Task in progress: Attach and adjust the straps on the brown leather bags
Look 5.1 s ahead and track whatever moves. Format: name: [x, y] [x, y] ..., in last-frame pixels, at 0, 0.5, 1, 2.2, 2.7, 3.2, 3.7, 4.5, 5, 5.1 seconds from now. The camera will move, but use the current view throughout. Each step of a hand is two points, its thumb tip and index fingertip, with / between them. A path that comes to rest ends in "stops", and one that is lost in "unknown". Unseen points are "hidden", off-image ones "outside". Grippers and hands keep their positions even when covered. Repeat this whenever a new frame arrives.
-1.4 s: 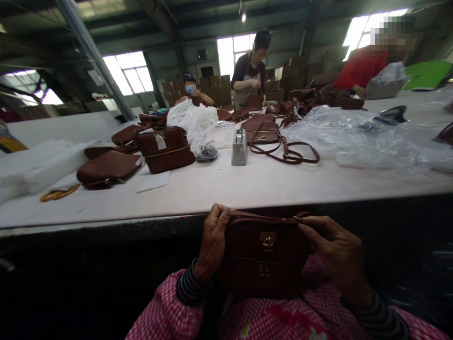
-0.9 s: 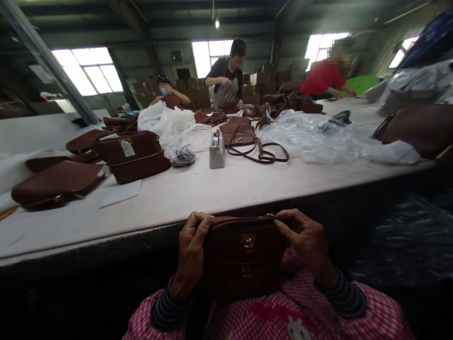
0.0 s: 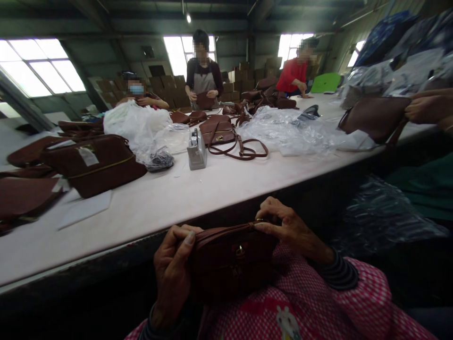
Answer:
brown leather bag with strap and gold clasp: [234, 263] [232, 259] [236, 258] [237, 253] [237, 251] [232, 254] [229, 257] [231, 262] stops
left hand: [192, 233]/[193, 241] [193, 230]/[194, 238] [196, 228]/[196, 236] [200, 226]/[199, 228] [213, 242]/[206, 229] [199, 247]/[195, 234] [194, 247]/[190, 235] [249, 231]/[240, 227] [239, 228]/[236, 232] [240, 228]/[236, 232]
right hand: [256, 224]/[259, 225] [258, 227]/[256, 220] [262, 227]/[260, 223] [259, 218]/[264, 213] [265, 207]/[268, 203] [270, 220]/[263, 212] [267, 227]/[257, 223] [256, 235]/[253, 230] [273, 232]/[260, 223] [279, 234]/[263, 223]

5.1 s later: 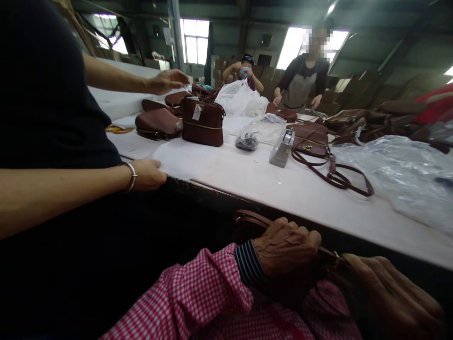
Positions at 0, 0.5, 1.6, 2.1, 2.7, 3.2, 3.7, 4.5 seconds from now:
brown leather bag with strap and gold clasp: [283, 266] [278, 263] [292, 257] [291, 255] [307, 262] [302, 267] [308, 265] [311, 249]
left hand: [312, 246]/[306, 246] [304, 242]/[300, 244] [324, 227]/[312, 230] [313, 216]/[301, 219] [285, 222]/[282, 224] [277, 224]/[271, 223] [326, 201]/[321, 202] [320, 189]/[313, 195]
right hand: [353, 286]/[340, 262] [340, 265]/[331, 256] [326, 232]/[316, 221] [341, 223]/[332, 219] [399, 248]/[386, 240] [375, 248]/[364, 233] [354, 209]/[359, 207] [338, 212]/[330, 215]

